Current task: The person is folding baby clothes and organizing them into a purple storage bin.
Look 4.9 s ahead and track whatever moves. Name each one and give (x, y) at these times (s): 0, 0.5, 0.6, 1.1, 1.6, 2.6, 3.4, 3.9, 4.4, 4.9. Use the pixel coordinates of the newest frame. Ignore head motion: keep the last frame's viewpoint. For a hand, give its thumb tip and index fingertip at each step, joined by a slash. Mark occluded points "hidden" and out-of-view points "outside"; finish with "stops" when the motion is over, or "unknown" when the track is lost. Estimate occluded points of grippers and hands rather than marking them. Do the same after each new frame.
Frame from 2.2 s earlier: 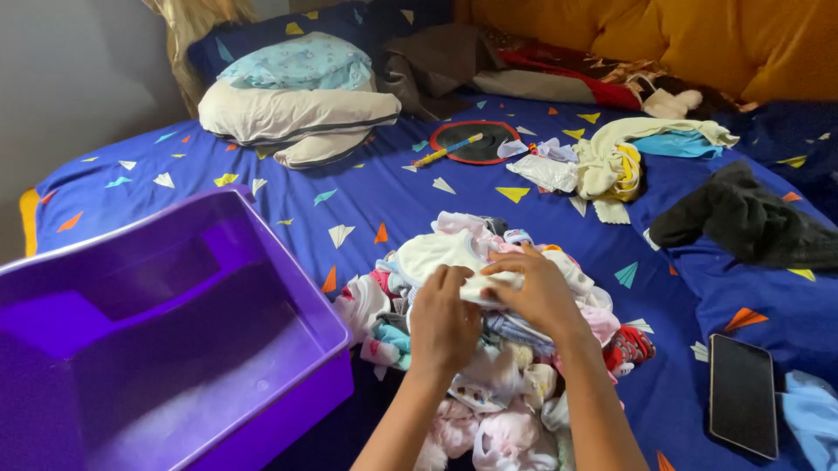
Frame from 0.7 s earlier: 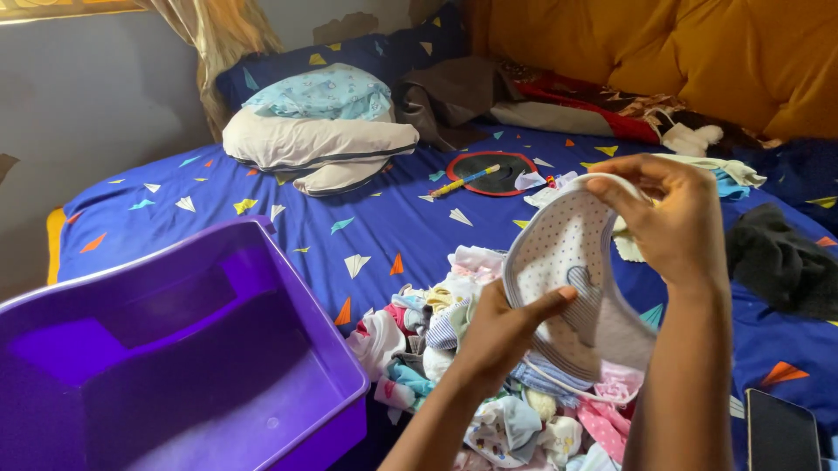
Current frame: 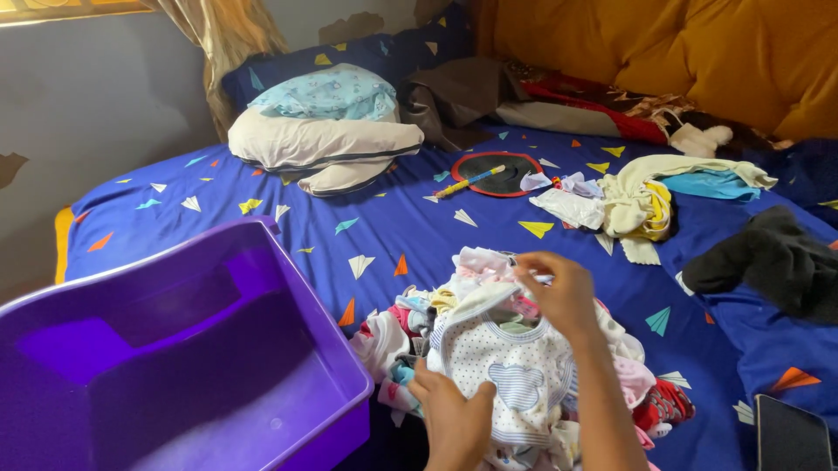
left hand: (489, 385)/(424, 361) (497, 298)/(480, 250) (501, 297)/(495, 255) (489, 261)/(491, 251) (489, 257)/(487, 261) (496, 259)/(495, 261) (511, 267)/(497, 268) (501, 256)/(494, 270) (496, 269)/(501, 263) (506, 263)/(495, 267)
right hand: (515, 272)/(521, 259) (545, 299)/(557, 300) (543, 298)/(554, 302) (535, 293)/(548, 290) (544, 281)/(543, 283) (514, 265)/(511, 261) (514, 264)/(509, 257) (517, 271)/(514, 266) (513, 272)/(514, 264) (514, 266)/(512, 258)

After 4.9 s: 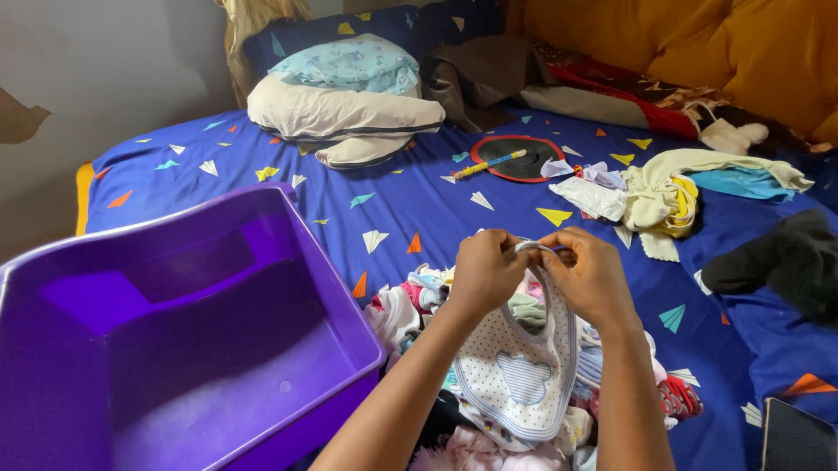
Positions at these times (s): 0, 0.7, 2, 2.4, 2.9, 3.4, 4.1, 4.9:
white polka-dot baby bib: (519, 358) (517, 351) (509, 341) (531, 294) (531, 306) (521, 323) (506, 339) (497, 336)
left hand: (531, 252)/(518, 256) (485, 268)/(475, 250) (464, 317)/(452, 285) (477, 255)/(478, 248) (467, 251)/(477, 247) (479, 251)/(506, 243) (491, 278)/(519, 300) (507, 287)/(502, 293)
right hand: (539, 255)/(537, 247) (552, 278)/(560, 238) (567, 321)/(574, 272) (596, 279)/(594, 270) (611, 273)/(597, 257) (577, 275)/(563, 256) (496, 296)/(511, 256) (513, 300)/(516, 273)

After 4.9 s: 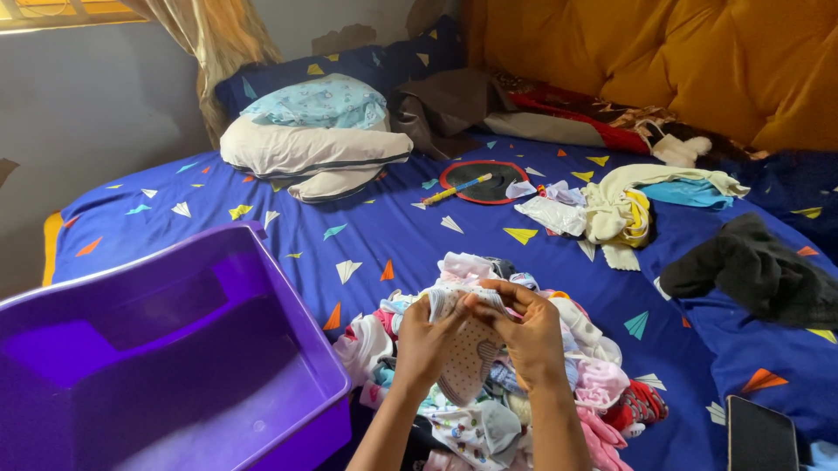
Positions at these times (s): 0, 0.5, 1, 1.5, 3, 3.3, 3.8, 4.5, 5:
white polka-dot baby bib: (466, 347) (480, 334) (494, 358) (486, 335) (237, 412) (239, 443) (267, 458) (324, 462) (329, 463)
left hand: (471, 298)/(469, 305) (467, 304)/(458, 302) (504, 310)/(464, 315) (479, 280)/(462, 279) (230, 367)/(228, 383) (235, 396)/(238, 409) (223, 470)/(235, 466) outside outside
right hand: (479, 311)/(481, 285) (479, 330)/(484, 299) (473, 354)/(475, 325) (492, 356)/(486, 335) (285, 419)/(292, 399) (283, 457)/(292, 436) (332, 444)/(318, 442) (351, 440)/(337, 431) (366, 425)/(358, 418)

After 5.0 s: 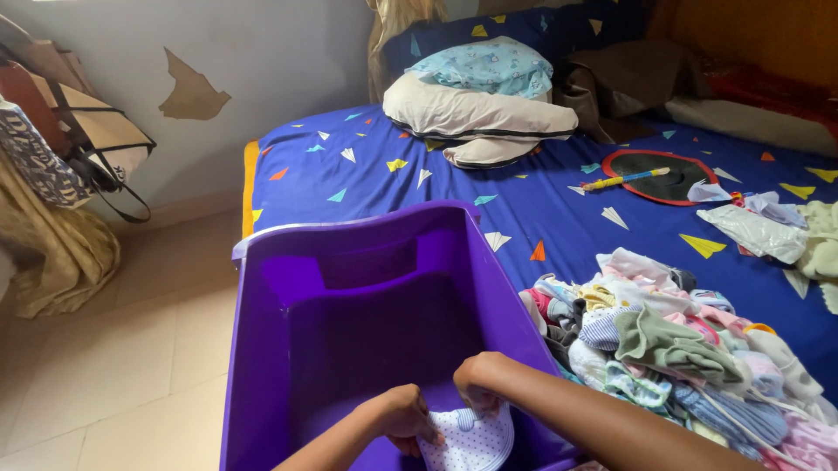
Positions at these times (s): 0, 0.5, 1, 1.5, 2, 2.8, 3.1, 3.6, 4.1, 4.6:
white polka-dot baby bib: (467, 438) (465, 435) (468, 431) (464, 416) (507, 450) stops
sage green baby cloth: (674, 348) (674, 348) (674, 348) (674, 348) (674, 348) (664, 336) (711, 362) (703, 380) (701, 385) (725, 296)
left hand: (441, 441)/(427, 441) (440, 439)/(423, 390) (444, 424)/(449, 392) (452, 410)/(457, 383) (535, 351)/(537, 326) (645, 353)/(639, 316) (712, 337)/(677, 271) (677, 317)/(668, 275) (698, 352)/(708, 298) (674, 259)/(662, 257)
right hand: (502, 411)/(491, 401) (483, 392)/(469, 380) (479, 384)/(468, 376) (483, 383)/(474, 381) (651, 306)/(640, 284) (677, 335)/(673, 333) (744, 334)/(724, 320) (754, 338)/(734, 315) (735, 323)/(721, 311) outside

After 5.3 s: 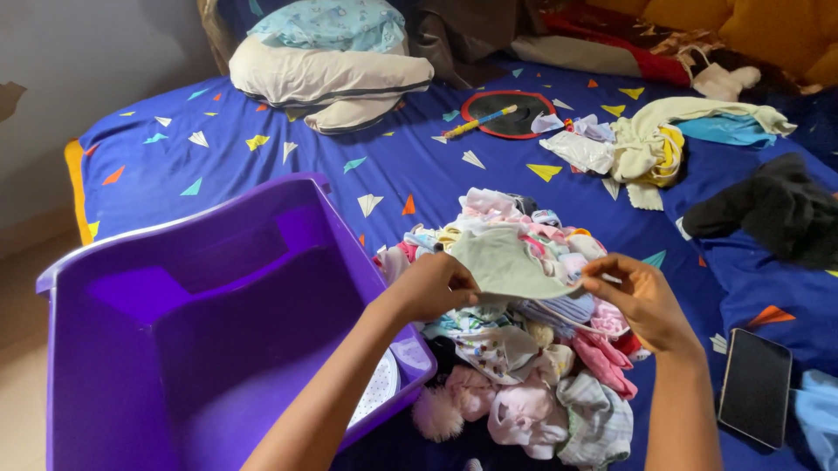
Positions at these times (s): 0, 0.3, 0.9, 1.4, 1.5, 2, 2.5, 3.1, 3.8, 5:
sage green baby cloth: (508, 264) (506, 259) (494, 252) (503, 245) (505, 242) (502, 241) (498, 226) (351, 265) (243, 383) (241, 419)
left hand: (469, 298)/(473, 289) (471, 246)/(469, 254) (451, 237)/(448, 235) (482, 241)/(463, 230) (495, 265)/(483, 250) (463, 259)/(462, 252) (451, 201)/(453, 209) (279, 252)/(293, 257) (202, 398)/(216, 382) (214, 449)/(217, 446)
right hand: (586, 284)/(584, 272) (551, 233)/(552, 217) (528, 221)/(540, 206) (535, 233)/(540, 219) (527, 244)/(529, 231) (535, 270)/(524, 243) (549, 224)/(548, 214) (407, 238)/(397, 227) (291, 348)/(282, 349) (272, 413)/(268, 419)

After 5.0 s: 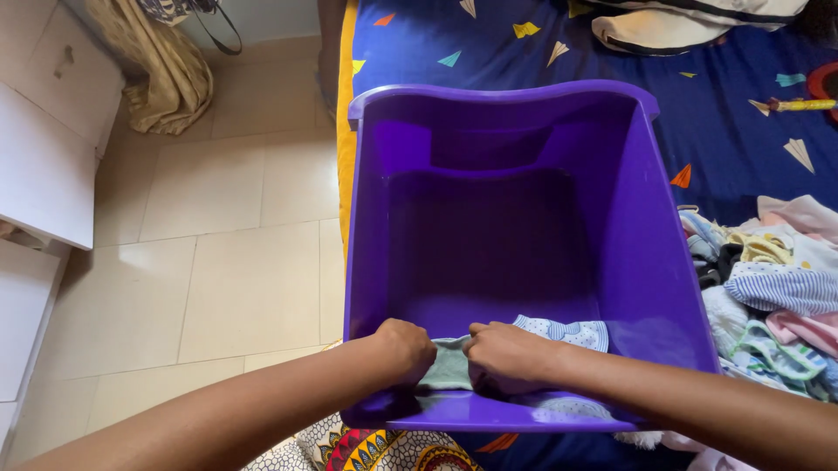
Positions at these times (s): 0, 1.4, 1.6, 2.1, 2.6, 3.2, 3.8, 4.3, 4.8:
sage green baby cloth: (448, 364) (503, 425) stops
blue-green striped baby garment: (773, 356) (773, 356) (773, 356) (773, 356) outside outside outside outside outside
left hand: (412, 374)/(412, 368) (690, 382)/(691, 348) outside outside outside outside outside outside outside
right hand: (488, 383)/(480, 385) outside outside outside outside outside outside outside outside

